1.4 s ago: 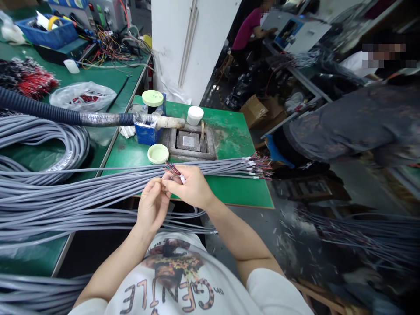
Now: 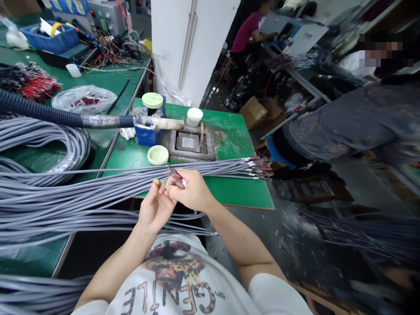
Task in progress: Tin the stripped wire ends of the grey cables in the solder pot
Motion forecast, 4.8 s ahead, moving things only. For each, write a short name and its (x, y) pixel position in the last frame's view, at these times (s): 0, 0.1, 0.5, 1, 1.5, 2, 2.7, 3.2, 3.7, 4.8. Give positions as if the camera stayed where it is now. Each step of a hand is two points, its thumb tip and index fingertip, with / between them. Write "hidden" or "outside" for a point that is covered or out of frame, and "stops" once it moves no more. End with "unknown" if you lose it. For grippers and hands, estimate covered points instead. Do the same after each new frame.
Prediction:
grey cable with stripped wire ends: (184, 183) (183, 183) (184, 187) (181, 191) (183, 187) (182, 192) (181, 198) (180, 204) (186, 193) (191, 203)
left hand: (156, 180)/(157, 182) (156, 181)/(157, 183) (153, 182)/(160, 183) (143, 187)/(159, 191) (176, 189)/(173, 184) (176, 188)/(174, 194) (169, 195)/(172, 190) (169, 199)/(168, 200) (178, 188)/(179, 188) (197, 207)/(197, 210)
right hand: (172, 188)/(168, 191) (171, 188)/(167, 191) (166, 190)/(165, 193) (163, 192)/(160, 199) (173, 192)/(169, 165) (170, 197)/(170, 172) (183, 201)/(174, 204) (183, 206)/(173, 209) (187, 197)/(183, 205) (190, 176)/(192, 187)

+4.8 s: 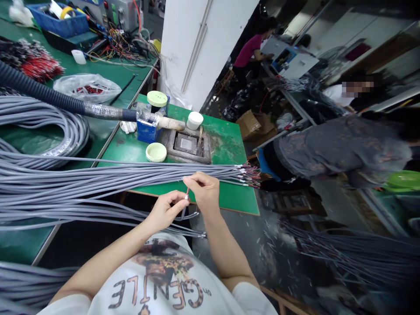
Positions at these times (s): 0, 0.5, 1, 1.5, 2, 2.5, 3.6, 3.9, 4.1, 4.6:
grey cable with stripped wire ends: (186, 199) (185, 209) (184, 208) (176, 201) (203, 169) (180, 154) (196, 147) (197, 146) (197, 145) (200, 147)
left hand: (191, 204)/(190, 207) (185, 199)/(187, 205) (184, 197)/(186, 202) (173, 183)/(176, 188) (149, 167)/(149, 164) stops
right hand: (188, 174)/(188, 184) (187, 188)/(182, 184) (183, 184)/(183, 188) (186, 195)/(176, 189) (186, 152)/(180, 150) (160, 133)/(160, 137) (192, 125)/(191, 130) (194, 127)/(193, 131) stops

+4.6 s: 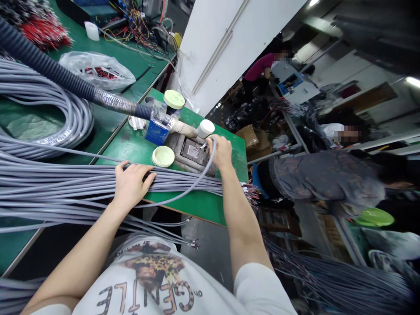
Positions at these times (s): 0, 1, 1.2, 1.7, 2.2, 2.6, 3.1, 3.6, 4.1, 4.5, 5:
grey cable with stripped wire ends: (211, 159) (195, 235) (196, 234) (190, 230) (187, 233) (188, 226) (189, 219) (185, 220) (187, 213) (212, 187) (206, 181)
left hand: (154, 172)/(154, 170) (196, 214)/(193, 226) (197, 216)/(186, 234) (187, 205)/(181, 206) (191, 204)/(185, 202) (184, 203)/(180, 203) (188, 199)/(180, 200) (177, 200)/(177, 199) (180, 193)/(176, 194) (165, 181)/(166, 181) (166, 181)/(166, 182)
right hand: (208, 139)/(205, 142) (203, 232)/(196, 229) (196, 227)/(187, 237) (192, 218)/(182, 223) (188, 220)/(176, 225) (189, 203)/(182, 209) (188, 198)/(186, 198) (181, 197)/(178, 200) (184, 189)/(185, 192) (206, 152)/(207, 156) (198, 152)/(200, 155)

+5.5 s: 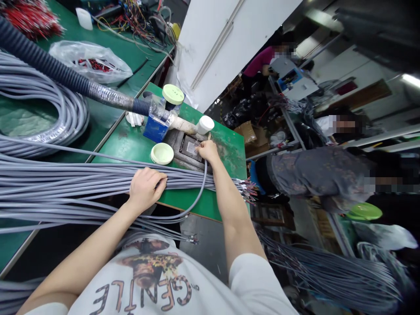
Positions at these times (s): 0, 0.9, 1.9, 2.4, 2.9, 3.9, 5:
grey cable with stripped wire ends: (205, 175) (214, 191) (216, 213) (226, 247) hidden hidden hidden
left hand: (165, 178)/(165, 179) (164, 179)/(165, 180) (164, 180)/(165, 180) (183, 190)/(185, 187) (193, 195)/(194, 196) (196, 217)/(195, 215) (197, 203)/(191, 204)
right hand: (196, 148)/(198, 151) (200, 158)/(205, 164) (204, 181)/(204, 196) (229, 241)/(228, 247) (213, 213)/(202, 200) (195, 227)/(187, 230) (200, 223)/(190, 226)

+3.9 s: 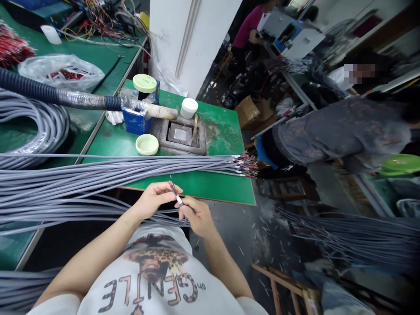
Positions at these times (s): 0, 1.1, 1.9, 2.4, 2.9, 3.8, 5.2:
grey cable with stripped wire ends: (180, 201) (182, 196) (186, 175) (181, 167) (181, 165) (200, 161) (190, 159)
left hand: (177, 195)/(179, 193) (177, 181)/(174, 184) (164, 177)/(163, 175) (152, 171)/(154, 165) stops
right hand: (182, 206)/(176, 210) (184, 200)/(180, 205) (176, 168)/(176, 174) (150, 140)/(154, 145) (154, 137)/(157, 142) (188, 133)/(189, 136) (167, 130)/(171, 138)

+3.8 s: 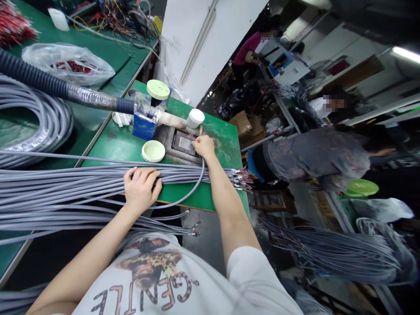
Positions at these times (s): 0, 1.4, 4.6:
right hand: (194, 143)/(194, 146) (176, 139)/(179, 147) unknown

